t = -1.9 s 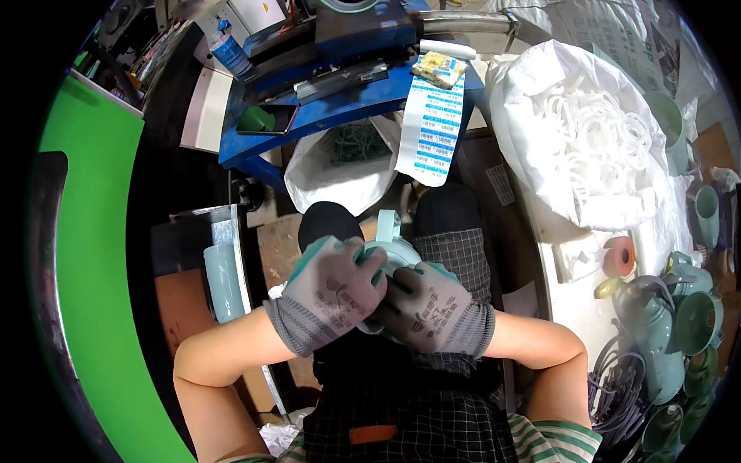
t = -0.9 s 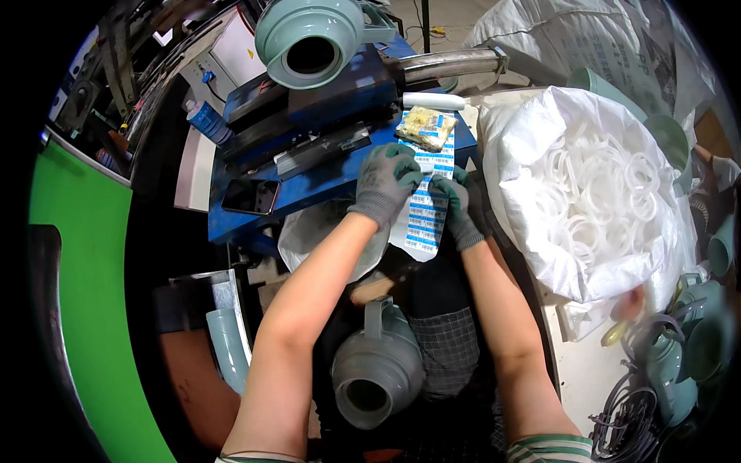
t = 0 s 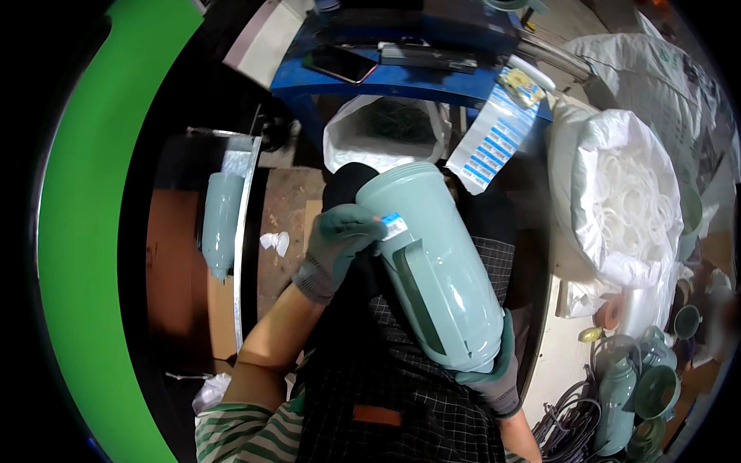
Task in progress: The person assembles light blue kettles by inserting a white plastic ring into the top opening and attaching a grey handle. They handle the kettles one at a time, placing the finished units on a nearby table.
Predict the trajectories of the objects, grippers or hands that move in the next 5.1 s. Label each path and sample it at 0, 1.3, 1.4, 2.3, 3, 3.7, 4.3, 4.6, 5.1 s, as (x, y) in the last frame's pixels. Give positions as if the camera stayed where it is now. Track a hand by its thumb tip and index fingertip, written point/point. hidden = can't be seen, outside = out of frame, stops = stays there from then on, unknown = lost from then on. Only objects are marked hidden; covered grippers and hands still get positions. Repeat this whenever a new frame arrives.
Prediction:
light blue kettle: (438, 266) (658, 177) (655, 139) (626, 30) (626, 30) (626, 30) (626, 30) hidden hidden
light blue kettle: (509, 5) (501, 12) (463, 77) (411, 281) (438, 291) (440, 284) (464, 291) (416, 270) (442, 307)
grey curved handle: hidden hidden hidden hidden hidden (604, 404) (423, 213) (342, 80) (436, 172)
left hand: (375, 230)/(377, 222) (494, 143)/(491, 96) (420, 216)/(421, 190) (369, 312)/(363, 305) (387, 309)/(383, 293) (377, 315)/(399, 306) (357, 199)/(363, 166) (286, 124)/(300, 139) (406, 187)/(413, 208)
right hand: (451, 382)/(506, 311) (649, 315)/(673, 273) (662, 267)/(685, 220) (526, 181)/(578, 144) (571, 431)/(572, 431) (637, 392)/(633, 394) (501, 304)/(532, 248) (423, 308)/(434, 267) (519, 322)/(521, 311)

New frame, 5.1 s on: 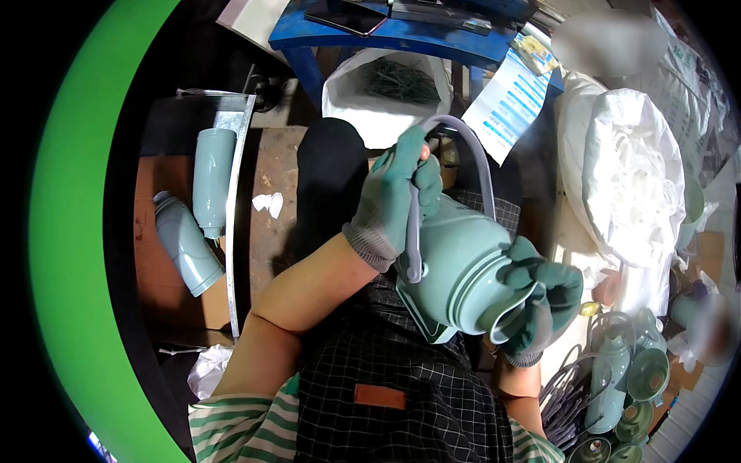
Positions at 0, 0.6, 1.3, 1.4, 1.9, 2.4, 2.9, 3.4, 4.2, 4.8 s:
light blue kettle: (460, 266) (444, 245) (432, 268) (445, 264) (413, 279) (412, 289) (390, 266) (651, 276) hidden hidden
grey curved handle: (454, 123) (568, 424) (458, 125) (458, 133) (463, 137) (464, 129) (470, 91) hidden hidden hidden
bunch of grey curved handles: hidden hidden hidden hidden hidden hidden hidden hidden (410, 343) (384, 342)
left hand: (420, 137)/(427, 160) (477, 386)/(483, 355) (396, 280)/(399, 239) (424, 357)/(448, 313) (400, 316)/(406, 269) (399, 334)/(417, 285) (373, 239)/(373, 187) unknown
right hand: (539, 285)/(539, 274) (543, 312)/(541, 290) (502, 214)/(504, 159) (490, 217)/(492, 166) (494, 237)/(529, 186) (494, 219)/(507, 180) (517, 191)/(543, 149) (626, 332)/(636, 295) (423, 341)/(424, 345) (395, 345)/(393, 349)

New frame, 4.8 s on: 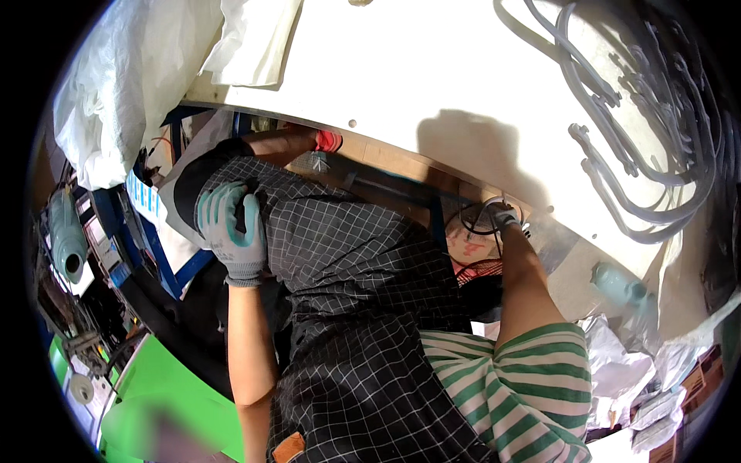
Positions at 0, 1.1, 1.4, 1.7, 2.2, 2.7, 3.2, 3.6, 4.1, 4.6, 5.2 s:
light blue kettle: (281, 317) (281, 317) (281, 317) (281, 317) (281, 317) (281, 317) (281, 317) (281, 317) (281, 317) (279, 301) (192, 328)
bunch of grey curved handles: (486, 218) hidden hidden hidden (459, 196) (375, 164) (556, 25) hidden hidden hidden hidden
left hand: (251, 198)/(244, 188) (261, 192)/(252, 184) (261, 191)/(252, 183) (262, 189)/(251, 182) (264, 186)/(254, 182) (271, 193)/(261, 188) (269, 191)/(257, 186) (276, 185)/(262, 175) (276, 313)/(282, 316) (305, 321)/(306, 311) (262, 351)/(243, 359)
right hand: (494, 209)/(501, 210) (508, 199)/(514, 197) (509, 202)/(516, 200) (515, 205)/(521, 201) (483, 198)/(478, 173) (441, 158)/(425, 103) (619, 53)/(629, 41) (627, 34)/(677, 47) (257, 253)/(229, 236) (263, 271)/(251, 262) (238, 356)/(202, 353)

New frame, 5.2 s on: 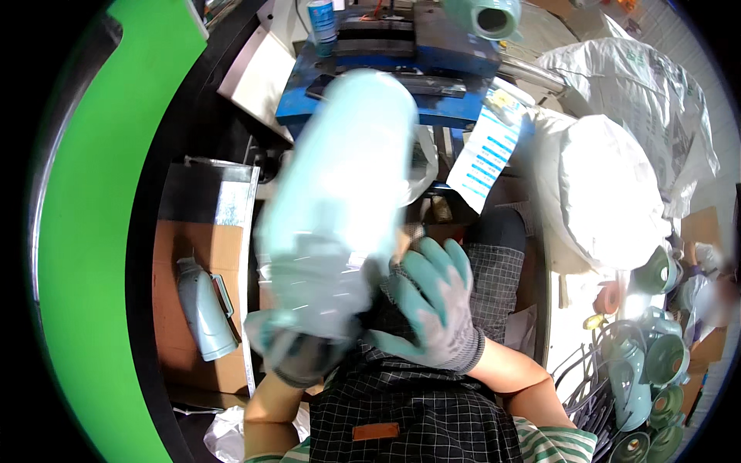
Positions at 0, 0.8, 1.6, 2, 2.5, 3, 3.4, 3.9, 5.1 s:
light blue kettle: (338, 203) (423, 269) (416, 290) (399, 178) (464, 260) (445, 279) (444, 263) (447, 261) (353, 210)
thin light blue plastic sprue: hidden hidden (411, 349) (408, 216) hidden hidden hidden hidden hidden
left hand: (333, 325)/(318, 306) (410, 322)/(407, 301) (408, 359)/(420, 334) (403, 249)/(386, 181) (453, 299)/(458, 260) (444, 317)/(452, 266) (435, 299)/(442, 276) (424, 306)/(431, 275) (307, 201)/(294, 177)
right hand: (382, 323)/(394, 276) (392, 312)/(411, 259) (412, 326)/(409, 280) (397, 233)/(405, 175) (487, 296)/(488, 238) (593, 181)/(597, 181) (481, 264)/(482, 232) (453, 309)/(455, 291) (342, 237)/(342, 217)

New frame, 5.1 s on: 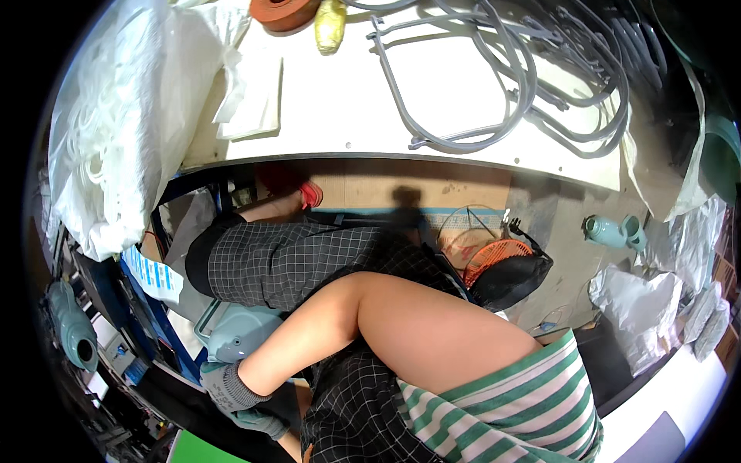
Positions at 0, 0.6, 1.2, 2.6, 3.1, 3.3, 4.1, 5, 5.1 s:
light blue kettle: (72, 326) (72, 326) (72, 326) (72, 326) (72, 326) (72, 326) (72, 326) (252, 379) (252, 377)
light blue kettle: (241, 336) (253, 329) (252, 337) (264, 330) (243, 339) (243, 337) (152, 330) (74, 357) (71, 352)
small blue and white sticker: hidden hidden hidden (229, 326) (224, 371) (231, 363) hidden hidden hidden
left hand: (237, 386)/(228, 381) (245, 376)/(231, 374) (268, 372)/(254, 368) (233, 330)/(231, 328) (229, 378)/(228, 374) (237, 374)/(234, 367) (115, 340)/(101, 346) (303, 368)/(288, 372) (305, 368)/(289, 371)
right hand: (248, 385)/(236, 378) (269, 371)/(264, 364) (285, 366)/(275, 367) (243, 270)/(259, 262) (337, 333)/(262, 271) (342, 326)/(270, 270) (264, 318)/(238, 198) (63, 326)/(69, 312) (61, 322)/(67, 310)

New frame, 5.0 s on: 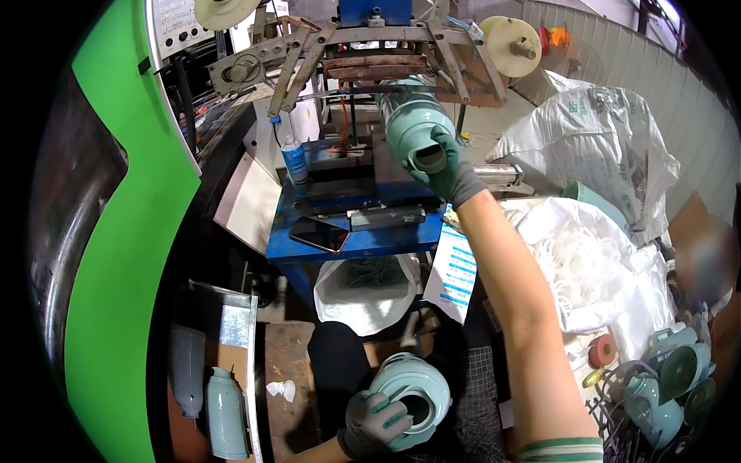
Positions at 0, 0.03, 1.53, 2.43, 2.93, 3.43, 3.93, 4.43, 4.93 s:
light blue kettle: (409, 396) (410, 395) (412, 405) (443, 402) (418, 388) (430, 408) (436, 400) (427, 412) (441, 413)
light blue kettle: (415, 125) (420, 124) (309, 150) hidden hidden hidden hidden hidden hidden
grey curved handle: hidden hidden (419, 348) (418, 289) (536, 422) (434, 298) (446, 282) (427, 295) (428, 306)
left hand: (405, 432)/(402, 421) (405, 433)/(403, 422) (397, 360)/(398, 330) (396, 320)/(410, 338) (462, 443)/(467, 424) (395, 346)/(407, 336) (416, 337)/(420, 316) (374, 340)/(381, 325) (422, 421)/(420, 384)
right hand: (439, 129)/(425, 134) (441, 127)/(425, 131) (431, 401)/(457, 375) (469, 430)/(481, 402) (468, 439)/(467, 423) (448, 433)/(449, 425) (457, 428)/(470, 402) (469, 345)/(463, 312) (464, 344)/(453, 314)

